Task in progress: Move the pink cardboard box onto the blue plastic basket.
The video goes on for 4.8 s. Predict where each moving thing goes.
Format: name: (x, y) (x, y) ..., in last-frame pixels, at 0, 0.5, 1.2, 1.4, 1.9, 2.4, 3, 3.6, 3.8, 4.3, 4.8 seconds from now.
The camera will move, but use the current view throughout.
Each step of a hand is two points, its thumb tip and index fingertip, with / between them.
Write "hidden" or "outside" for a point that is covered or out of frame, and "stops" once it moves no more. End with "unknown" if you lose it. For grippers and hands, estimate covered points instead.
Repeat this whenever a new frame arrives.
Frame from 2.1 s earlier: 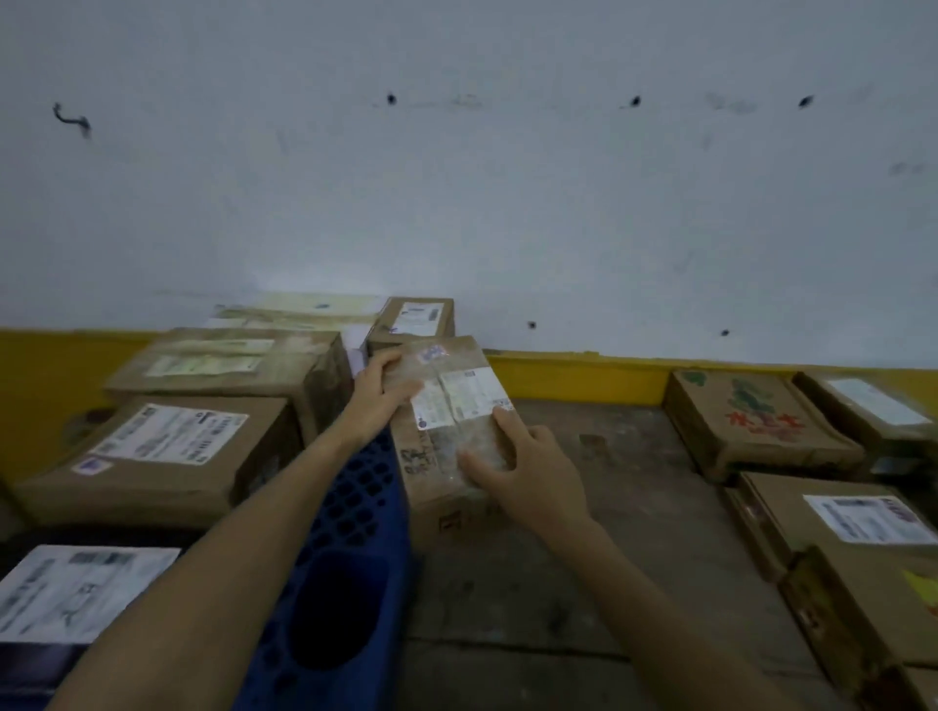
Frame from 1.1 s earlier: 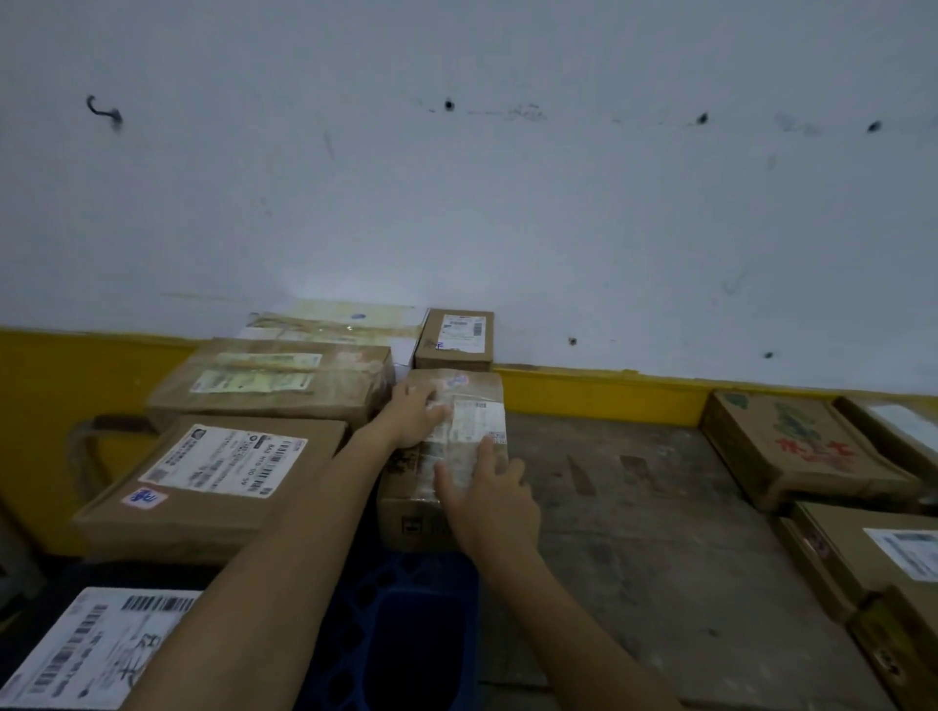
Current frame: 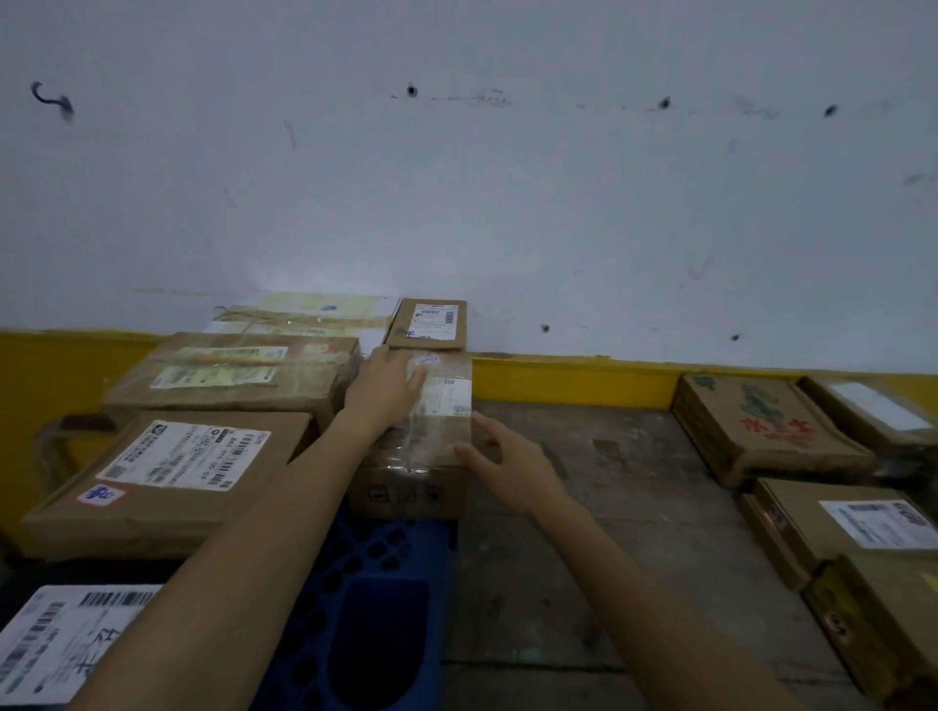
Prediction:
pink cardboard box: hidden outside outside outside outside outside (626, 519) (412, 580) (398, 575) stops
left hand: (424, 363)/(412, 349) (619, 380)/(601, 356) outside outside outside outside (655, 553)/(613, 496) (367, 592)/(353, 532) (354, 571)/(346, 515) (386, 591)/(374, 516) (384, 583)/(373, 511)
right hand: (455, 440)/(472, 402) (660, 471)/(647, 422) outside outside outside outside (777, 596)/(798, 523) outside/(518, 614) outside/(488, 619) (421, 662)/(474, 563) (416, 643)/(473, 551)

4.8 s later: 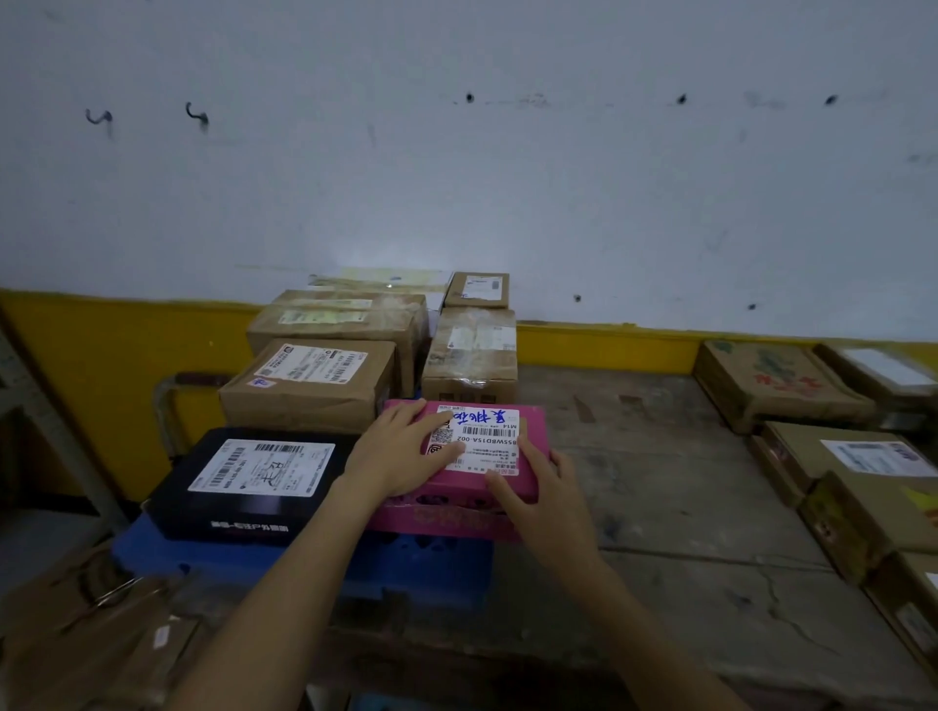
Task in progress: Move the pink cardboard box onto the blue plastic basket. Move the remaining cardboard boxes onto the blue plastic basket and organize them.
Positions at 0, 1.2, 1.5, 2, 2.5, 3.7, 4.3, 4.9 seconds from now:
pink cardboard box: (462, 463) (456, 440) stops
brown box with red and green logo: (780, 384) (780, 384) (780, 384) (780, 375) (777, 377) (475, 215) (363, 216) (366, 236)
left hand: (459, 444)/(447, 405) (700, 353)/(682, 321) (777, 366)/(756, 344) (740, 360)/(717, 346) (750, 356)/(718, 343) (436, 200)/(417, 181) (338, 206)/(330, 192) (347, 226)/(342, 217)
right hand: (486, 470)/(523, 426) (793, 391)/(789, 361) (871, 388)/(874, 368) (828, 396)/(842, 384) (821, 393)/(834, 381) (498, 238)/(529, 217) (380, 247)/(410, 229) (381, 259)/(408, 245)

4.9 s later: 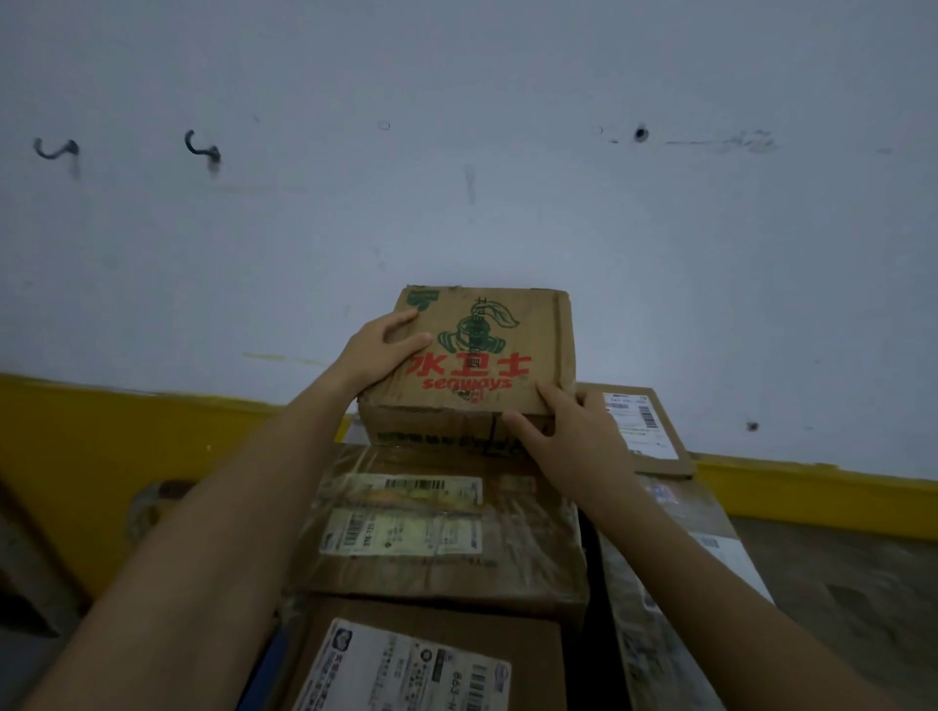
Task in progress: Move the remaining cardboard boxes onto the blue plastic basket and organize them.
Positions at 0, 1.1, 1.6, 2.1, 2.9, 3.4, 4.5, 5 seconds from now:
flat brown box with white label: hidden hidden hidden hidden outside outside outside (536, 498)
left hand: (430, 329)/(417, 307) (445, 346)/(422, 325) (445, 336)/(420, 305) (798, 424)/(751, 369) outside outside (920, 440)/(827, 378) (492, 447)/(450, 393)
right hand: (503, 407)/(538, 372) (497, 402)/(535, 361) (541, 408)/(577, 351) outside outside outside outside (601, 537)/(653, 441)

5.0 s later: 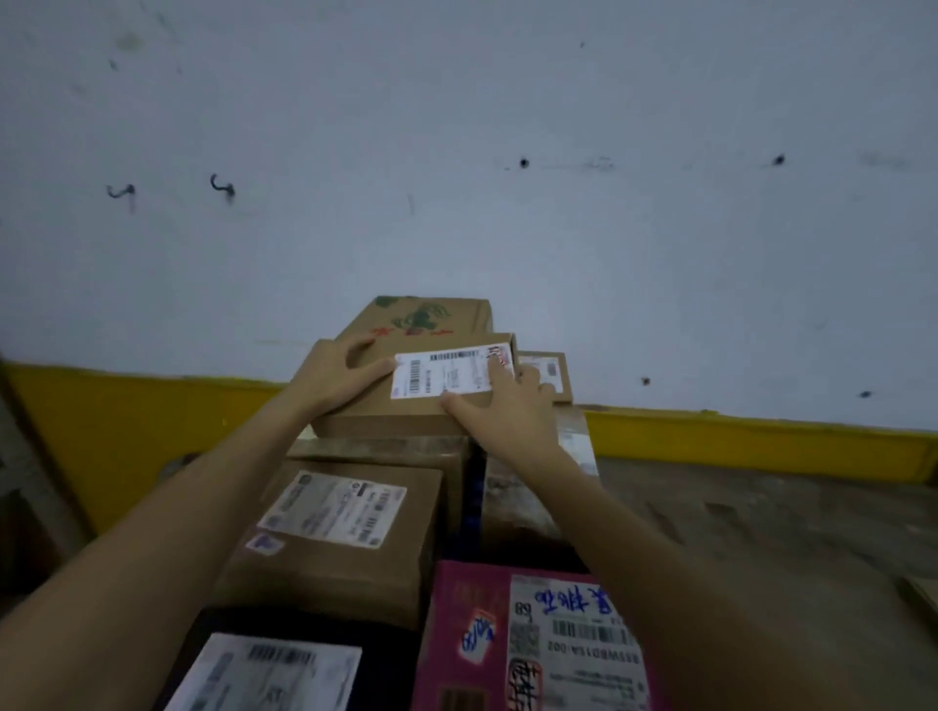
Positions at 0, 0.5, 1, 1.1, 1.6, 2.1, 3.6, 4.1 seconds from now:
flat brown box with white label: (422, 384) (377, 409) (380, 410) (379, 410) (389, 418) stops
flat brown box with label and red-edged stickers: hidden hidden hidden hidden outside outside (921, 658) (919, 659)
left hand: (396, 355)/(377, 331) (357, 378)/(347, 363) (364, 383)/(348, 368) (359, 380)/(342, 366) (422, 348)/(409, 329) (734, 383)/(716, 365) outside/(931, 581) outside/(925, 577)
right hand: (445, 391)/(493, 349) (391, 414)/(439, 383) (397, 414)/(444, 387) (404, 413)/(447, 379) (474, 421)/(496, 376) (831, 480)/(819, 436) outside outside

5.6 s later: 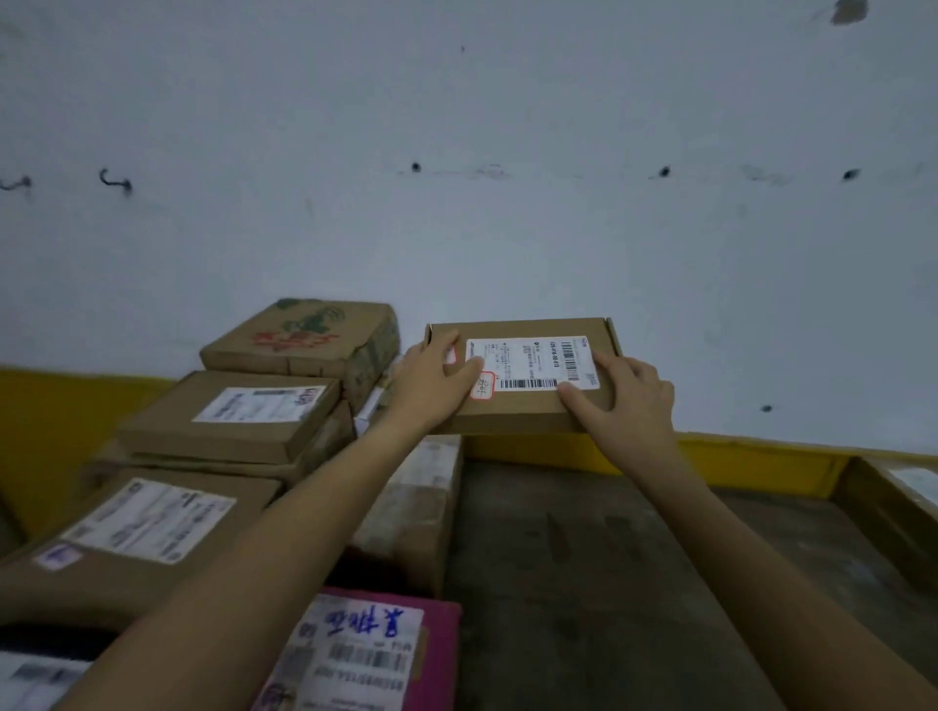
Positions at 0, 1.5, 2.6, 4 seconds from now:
flat brown box with label and red-edged stickers: (523, 372) (251, 402) (228, 392) (228, 392)
left hand: (476, 352)/(452, 324) (210, 370)/(218, 358) (504, 436)/(502, 391) outside/(919, 676)
right hand: (563, 379)/(594, 344) (244, 406)/(298, 378) (543, 535)/(569, 474) outside

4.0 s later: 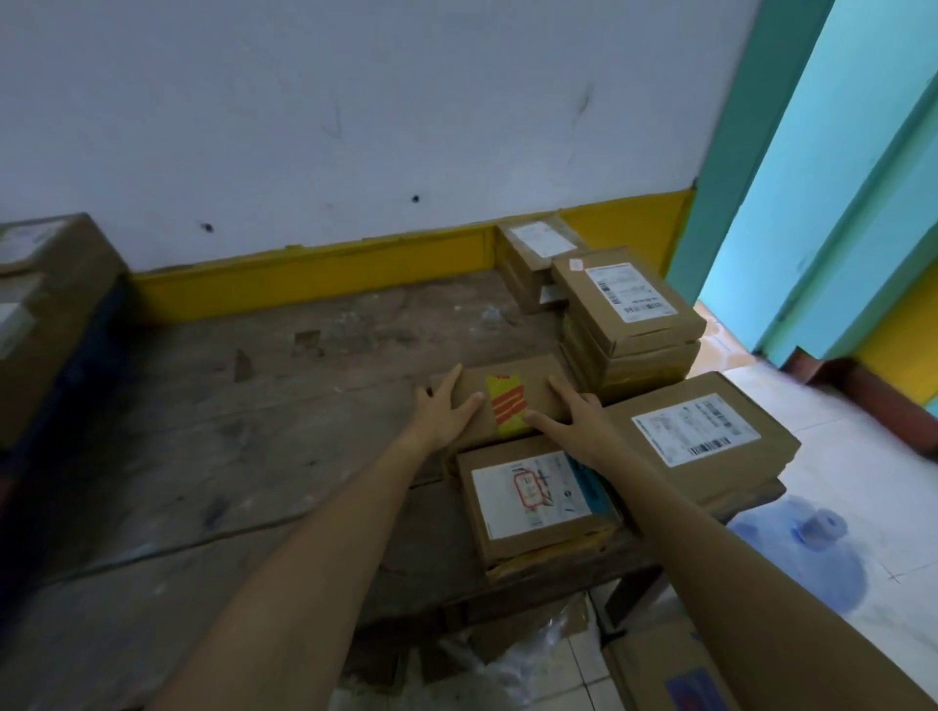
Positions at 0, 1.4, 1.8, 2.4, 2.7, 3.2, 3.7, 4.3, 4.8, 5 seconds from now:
brown box with yellow and red tape: (506, 400) outside outside outside outside outside outside outside hidden hidden
left hand: (480, 389)/(455, 363) outside outside outside outside outside outside (170, 360)/(169, 320) (467, 467)/(459, 431) (508, 488)/(484, 439)
right hand: (524, 410)/(552, 372) outside outside outside outside outside outside (243, 433)/(282, 361) (541, 496)/(574, 449) (545, 511)/(584, 469)

